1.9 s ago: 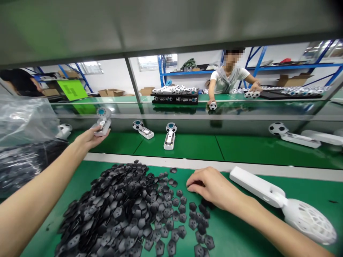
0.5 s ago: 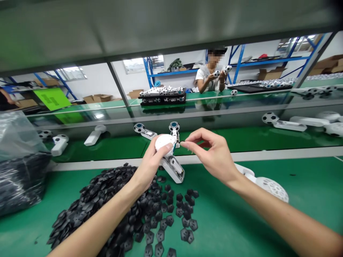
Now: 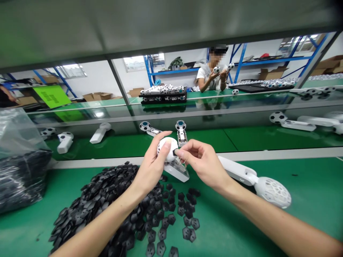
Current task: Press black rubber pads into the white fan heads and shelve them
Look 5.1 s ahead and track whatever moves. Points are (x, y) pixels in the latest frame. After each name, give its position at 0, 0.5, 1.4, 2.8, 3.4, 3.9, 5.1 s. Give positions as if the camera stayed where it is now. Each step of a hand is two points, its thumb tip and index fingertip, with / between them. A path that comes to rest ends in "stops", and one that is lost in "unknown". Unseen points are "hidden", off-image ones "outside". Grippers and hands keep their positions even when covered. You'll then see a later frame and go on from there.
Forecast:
white handheld fan with ball-shaped head: (172, 157) (167, 158) (164, 154) (159, 154) (181, 183) (183, 185) (178, 183)
black pentagonal rubber pad: (175, 152) (170, 156) (167, 149) hidden hidden hidden hidden
black pentagonal rubber pad: hidden hidden (192, 189) hidden (174, 163) (175, 166) hidden
left hand: (170, 140)/(172, 135) (179, 152)/(169, 142) (178, 147)/(166, 138) (168, 138)/(158, 138) (176, 143)/(176, 159) (179, 147)/(176, 160) (184, 148)/(175, 156)
right hand: (171, 153)/(181, 157) (177, 159)/(176, 161) (195, 192)/(193, 189) (187, 168)/(181, 173) (177, 165)/(173, 167) (174, 169)/(174, 170) (172, 171)/(181, 167)

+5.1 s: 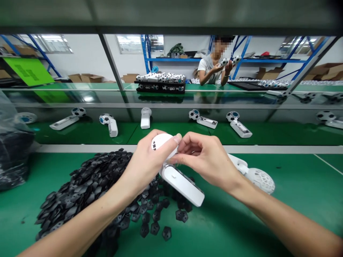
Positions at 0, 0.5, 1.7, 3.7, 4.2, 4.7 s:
white handheld fan with ball-shaped head: (175, 170) (171, 171) (164, 143) hidden (159, 142) (161, 144)
black pentagonal rubber pad: hidden (171, 155) (169, 144) hidden (161, 144) (167, 145)
black pentagonal rubber pad: hidden hidden (192, 144) hidden (160, 127) hidden
left hand: (184, 136)/(173, 145) (183, 130)/(173, 139) (172, 126)/(171, 131) unknown
right hand: (169, 159)/(178, 155) (160, 154)/(177, 147) (191, 150)/(187, 146) unknown

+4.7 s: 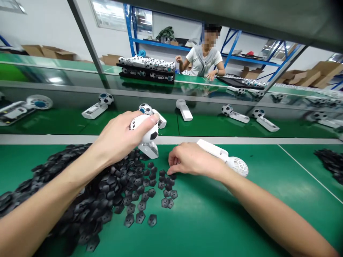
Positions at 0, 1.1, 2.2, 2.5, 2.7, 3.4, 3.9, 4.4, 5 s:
white handheld fan with ball-shaped head: (147, 135) (152, 116) (150, 110) (148, 105) (141, 97) (138, 98) (137, 91) (145, 105) (159, 116)
black pentagonal rubber pad: (173, 175) (163, 130) hidden hidden hidden hidden hidden hidden hidden
black pentagonal rubber pad: hidden hidden hidden hidden hidden (173, 176) (172, 158) (170, 132) (157, 140)
left hand: (160, 114)/(148, 132) (146, 115)/(155, 120) (159, 134)/(156, 131) (154, 123)/(153, 121) (155, 121)/(147, 114) (139, 104)/(128, 92) (142, 115)/(142, 110) (162, 141)/(153, 122) (152, 136)/(150, 129)
right hand: (168, 174)/(173, 169) (159, 129)/(162, 131) (163, 137)/(154, 138) (171, 132)/(170, 138) (173, 159)/(174, 164) (178, 176)/(181, 177) (186, 170)/(183, 181) (171, 132)/(169, 136) (149, 141)/(162, 145)

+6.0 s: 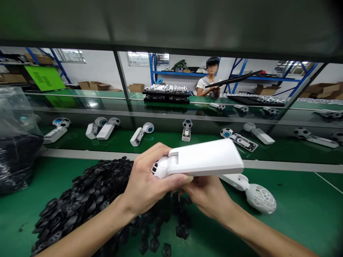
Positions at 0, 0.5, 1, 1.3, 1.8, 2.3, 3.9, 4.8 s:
white handheld fan with ball-shaped head: (194, 160) (186, 149) (161, 138) (146, 124) (142, 133) (207, 139) stops
white handheld fan with ball-shaped head: (95, 128) (95, 128) (95, 128) (95, 128) (95, 128) (123, 127) (179, 150) (185, 157)
black pentagonal rubber pad: hidden hidden hidden hidden hidden (185, 186) (199, 137) hidden
left hand: (194, 175)/(179, 164) (188, 159)/(178, 163) (156, 139)/(157, 141) (146, 129)/(147, 131) (139, 130)/(135, 129) (126, 115)/(125, 115) (187, 132)/(178, 135) (186, 143)/(180, 137)
right hand: (167, 180)/(167, 183) (164, 169)/(170, 164) (151, 206)/(172, 192) (154, 216)/(175, 198) (164, 199)/(178, 191) (186, 189)/(186, 190) (198, 138)/(196, 138) (182, 151)/(186, 155)

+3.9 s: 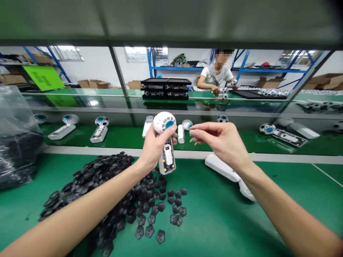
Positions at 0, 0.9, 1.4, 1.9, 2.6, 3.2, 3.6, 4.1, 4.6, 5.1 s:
white handheld fan with ball-shaped head: (166, 141) (173, 149) (180, 147) (190, 145) (165, 148) (164, 154) (178, 179) (175, 180) (174, 185) (160, 145)
black pentagonal rubber pad: (190, 130) hidden hidden (166, 139) (166, 140) hidden hidden hidden hidden hidden
black pentagonal rubber pad: hidden hidden hidden hidden hidden hidden (171, 153) (171, 156) (171, 158) (166, 139)
left hand: (179, 125)/(172, 128) (178, 136)/(173, 131) unknown
right hand: (189, 131)/(189, 131) (174, 144)/(179, 148) (173, 151)/(174, 136) (189, 170)/(191, 171) (192, 191)/(193, 199) (179, 160)/(177, 165) (168, 154)/(174, 156) (164, 162)/(173, 163) (163, 161)/(175, 148) (184, 179)/(184, 181)

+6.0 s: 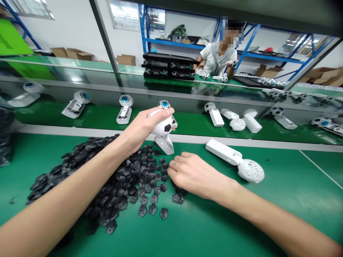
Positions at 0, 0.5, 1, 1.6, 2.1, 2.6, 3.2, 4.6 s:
white handheld fan with ball-shaped head: (163, 131) (155, 124) (165, 141) (166, 153) (171, 156) (171, 137) (163, 131) (168, 114)
black pentagonal rubber pad: (168, 128) (163, 134) hidden hidden hidden hidden hidden hidden
black pentagonal rubber pad: hidden (171, 154) (183, 146) hidden hidden (174, 124) (166, 113) hidden
black pentagonal rubber pad: hidden hidden hidden hidden hidden hidden (181, 174) (190, 120)
left hand: (176, 110)/(173, 122) (161, 106)/(164, 120) (177, 143)/(179, 140) (177, 151)/(185, 150) (179, 149)/(189, 154) (178, 106)/(175, 128) (171, 103)/(166, 117) (178, 119)/(172, 106)
right hand: (176, 170)/(178, 178) (171, 157)/(166, 157) (178, 161)/(187, 148) (182, 177)/(188, 149) (180, 175)/(185, 145) (174, 138)/(185, 141) (186, 177)/(185, 177) (187, 122)/(189, 125)

